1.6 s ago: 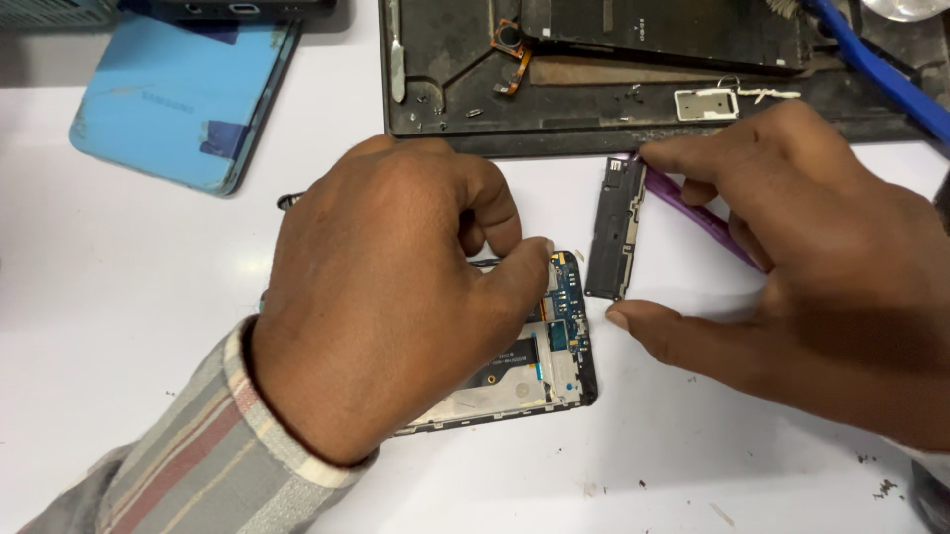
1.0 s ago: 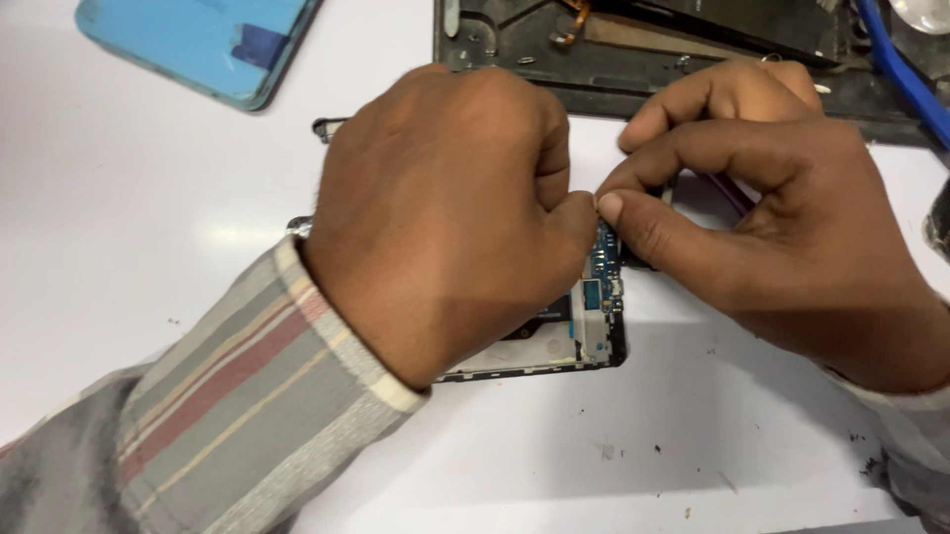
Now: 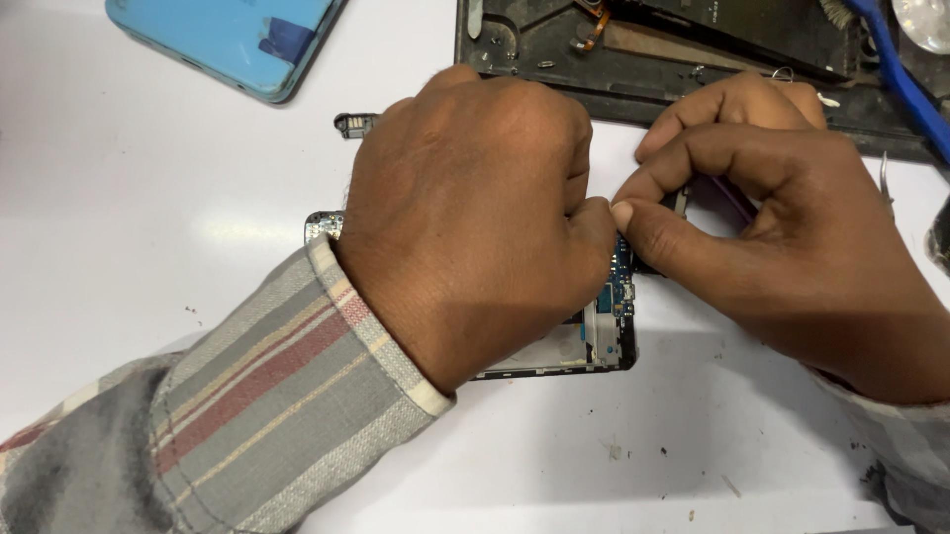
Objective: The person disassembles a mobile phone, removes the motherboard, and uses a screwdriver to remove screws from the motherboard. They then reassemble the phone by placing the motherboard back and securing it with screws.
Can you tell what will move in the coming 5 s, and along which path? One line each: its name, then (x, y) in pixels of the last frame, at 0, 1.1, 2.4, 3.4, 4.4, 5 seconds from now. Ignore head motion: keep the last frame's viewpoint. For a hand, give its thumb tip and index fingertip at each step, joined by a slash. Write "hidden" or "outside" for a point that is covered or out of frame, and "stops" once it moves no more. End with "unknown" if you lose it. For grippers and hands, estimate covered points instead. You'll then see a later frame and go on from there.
black phone speaker module: (659, 245) (659, 245) (648, 218) (604, 282) stops
left hand: (567, 210)/(535, 236) (562, 208)/(535, 227) (520, 208)/(519, 216) (518, 214)/(520, 218) (583, 285)/(519, 231) (588, 296)/(523, 220)
right hand: (630, 231)/(634, 221) (632, 221)/(635, 208) (651, 302)/(657, 144) (632, 363)/(613, 188) (633, 359)/(604, 227) (627, 367)/(595, 224)

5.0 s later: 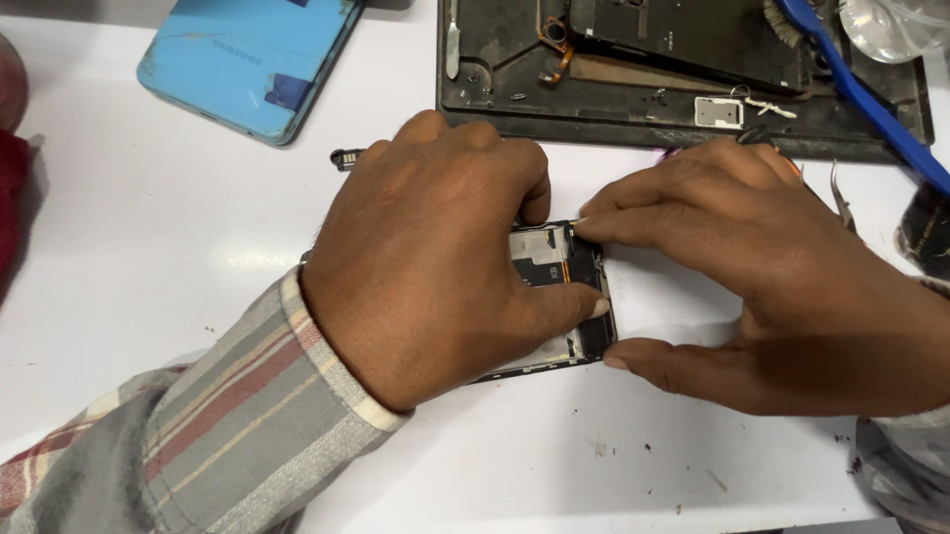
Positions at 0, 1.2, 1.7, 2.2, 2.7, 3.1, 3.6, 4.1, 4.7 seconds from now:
opened phone chassis: (482, 306) (475, 300) (480, 295) (484, 294) (489, 300) (479, 282) (479, 285) (529, 231) (640, 209)
black phone speaker module: (591, 291) (572, 293) (574, 294) (584, 283) (594, 285) (574, 272) (569, 272) (643, 160) (653, 215)
left hand: (580, 306)/(515, 237) (545, 336)/(515, 226) (531, 371)/(523, 237) (543, 364)/(529, 224) (550, 363)/(535, 222) (535, 363)/(522, 191) (531, 357)/(535, 155) (629, 284)/(575, 75) (633, 260)/(622, 144)
right hand: (623, 373)/(582, 237) (620, 374)/(572, 227) (616, 374)/(575, 248) (603, 361)/(581, 222) (597, 359)/(587, 210) (592, 340)/(564, 184) (588, 337)/(597, 209) (642, 241)/(629, 212) (677, 245)/(702, 177)

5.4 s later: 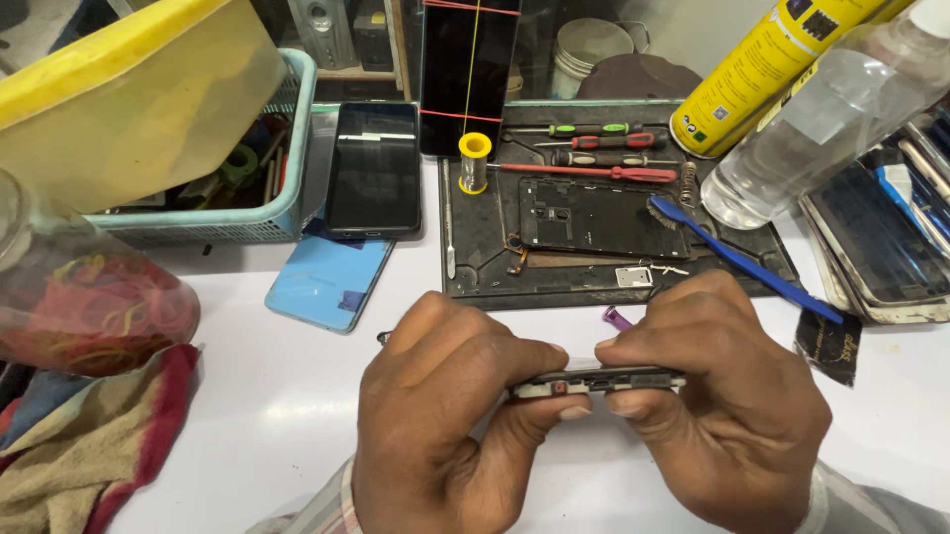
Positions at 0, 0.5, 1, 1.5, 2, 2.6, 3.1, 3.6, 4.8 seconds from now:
opened phone chassis: (591, 380) (571, 361) (555, 350) (556, 408) (566, 425) (548, 444) (552, 444) (581, 393) (579, 388)
black phone speaker module: (597, 386) (571, 367) (555, 353) (546, 346) (550, 356) (541, 402) (550, 395) (603, 383) (601, 316)
left hand: (591, 392)/(553, 367) (567, 383)/(532, 351) (548, 357)/(518, 335) (511, 357)/(505, 341) (526, 366)/(529, 336) (562, 407)/(560, 394) (562, 400)/(556, 386) (576, 404)/(552, 374) (556, 357)/(558, 323)
right hand: (606, 404)/(621, 344) (639, 367)/(611, 333) (617, 365)/(601, 319) (599, 390)/(606, 331) (593, 395)/(592, 363) (583, 443)/(582, 413) (585, 427)/(588, 417) (660, 402)/(642, 349) (624, 356)/(658, 283)

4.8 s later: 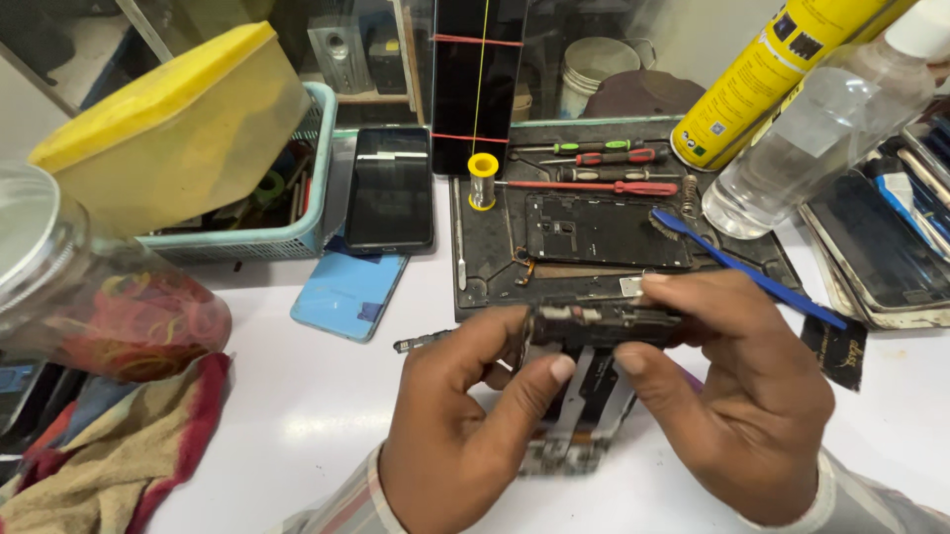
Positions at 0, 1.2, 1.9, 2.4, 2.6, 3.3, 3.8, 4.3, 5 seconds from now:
opened phone chassis: (586, 393) (565, 433) (567, 436) (560, 435) (557, 437) (506, 415) (501, 431) (495, 419) (508, 414)
black phone speaker module: (606, 323) (706, 260) (680, 280) (663, 306) (677, 286) (688, 289) (711, 302) (695, 292) (594, 375)
left hand: (564, 363)/(566, 332) (560, 357)/(580, 338) (554, 359)/(577, 344) (558, 349)/(581, 317) (549, 357)/(571, 328) (547, 455)/(515, 339) (541, 488)/(540, 346) (540, 485)/(533, 328) (557, 472)/(535, 298)
right hand: (629, 362)/(660, 291) (739, 257)/(690, 240) (696, 298)/(702, 250) (683, 286)/(640, 285) (704, 265)/(661, 260) (700, 278)/(632, 239) (735, 241)/(666, 274) (732, 245)/(658, 272) (613, 357)/(602, 351)

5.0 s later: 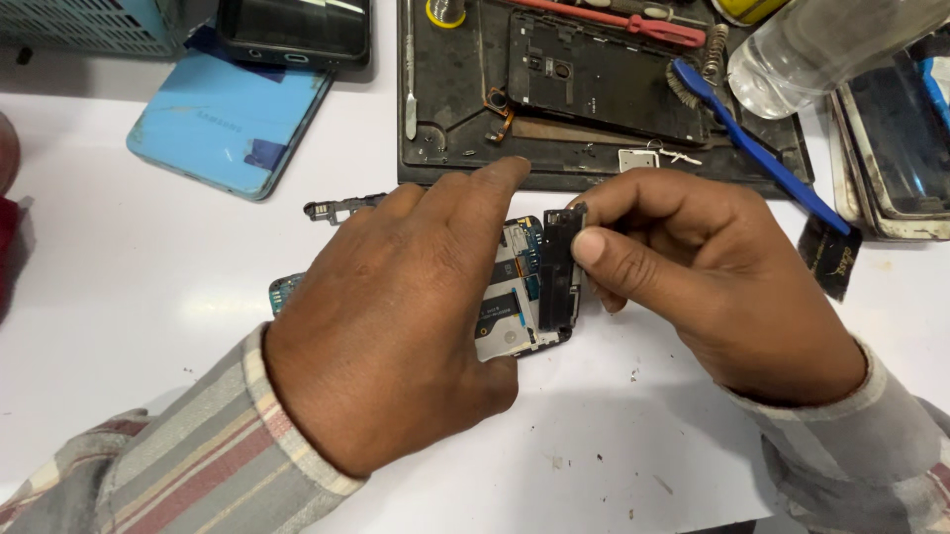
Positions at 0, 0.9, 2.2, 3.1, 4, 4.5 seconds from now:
opened phone chassis: (453, 309) (465, 304) (480, 295) (479, 297) (508, 284) (582, 325)
black phone speaker module: (560, 270) (561, 280) (559, 257) (558, 262) (592, 249) (618, 296)
left hand: (503, 373)/(501, 169) (503, 374)/(502, 172) (528, 356)/(508, 161) (520, 365)/(498, 181) (566, 244)/(549, 220) (569, 308)/(558, 245)
right hand: (587, 250)/(571, 242) (579, 264)/(562, 251) (580, 245)/(556, 217) (573, 276)/(555, 272) (608, 295)/(592, 244) (649, 329)/(644, 258)

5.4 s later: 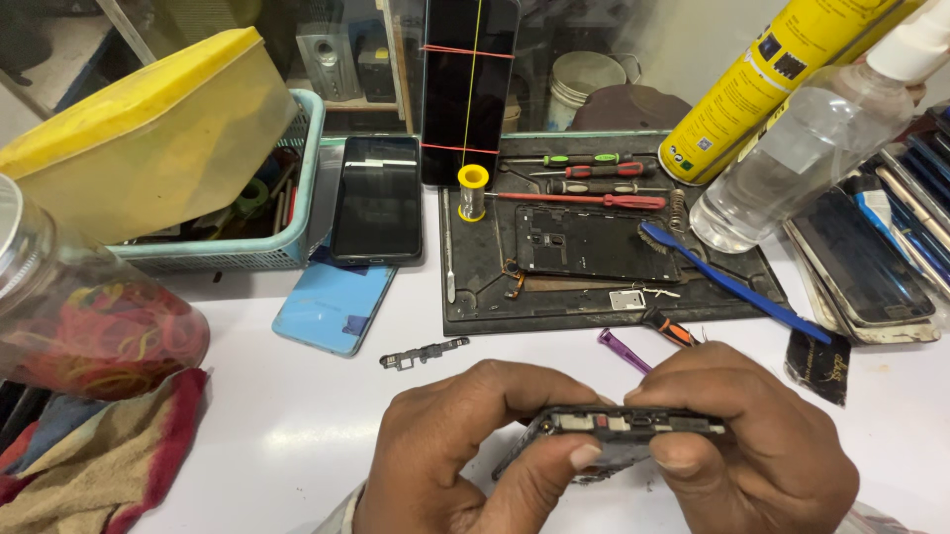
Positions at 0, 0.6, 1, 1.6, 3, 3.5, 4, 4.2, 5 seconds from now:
opened phone chassis: (594, 445) (606, 437) (592, 414) (547, 457) (521, 477) (511, 460) (465, 479) (475, 477) (490, 447)
black phone speaker module: (631, 426) (617, 437) (595, 419) (571, 346) (580, 366) (572, 362) (540, 411) (550, 414) (574, 430)
left hand: (588, 440)/(575, 413) (597, 453)/(573, 414) (569, 429)/(555, 400) (508, 334)/(527, 345) (529, 348)/(538, 324) (523, 344)/(528, 317) (534, 392)/(508, 361) (545, 471)/(513, 347) (547, 502)/(549, 340)
right hand: (660, 440)/(656, 397) (633, 469)/(643, 401) (634, 439)/(644, 390) (669, 329)/(591, 335) (655, 365)/(606, 385) (631, 359)/(601, 379) (649, 274)/(633, 267) (673, 260)/(665, 244) (614, 294)/(612, 284)

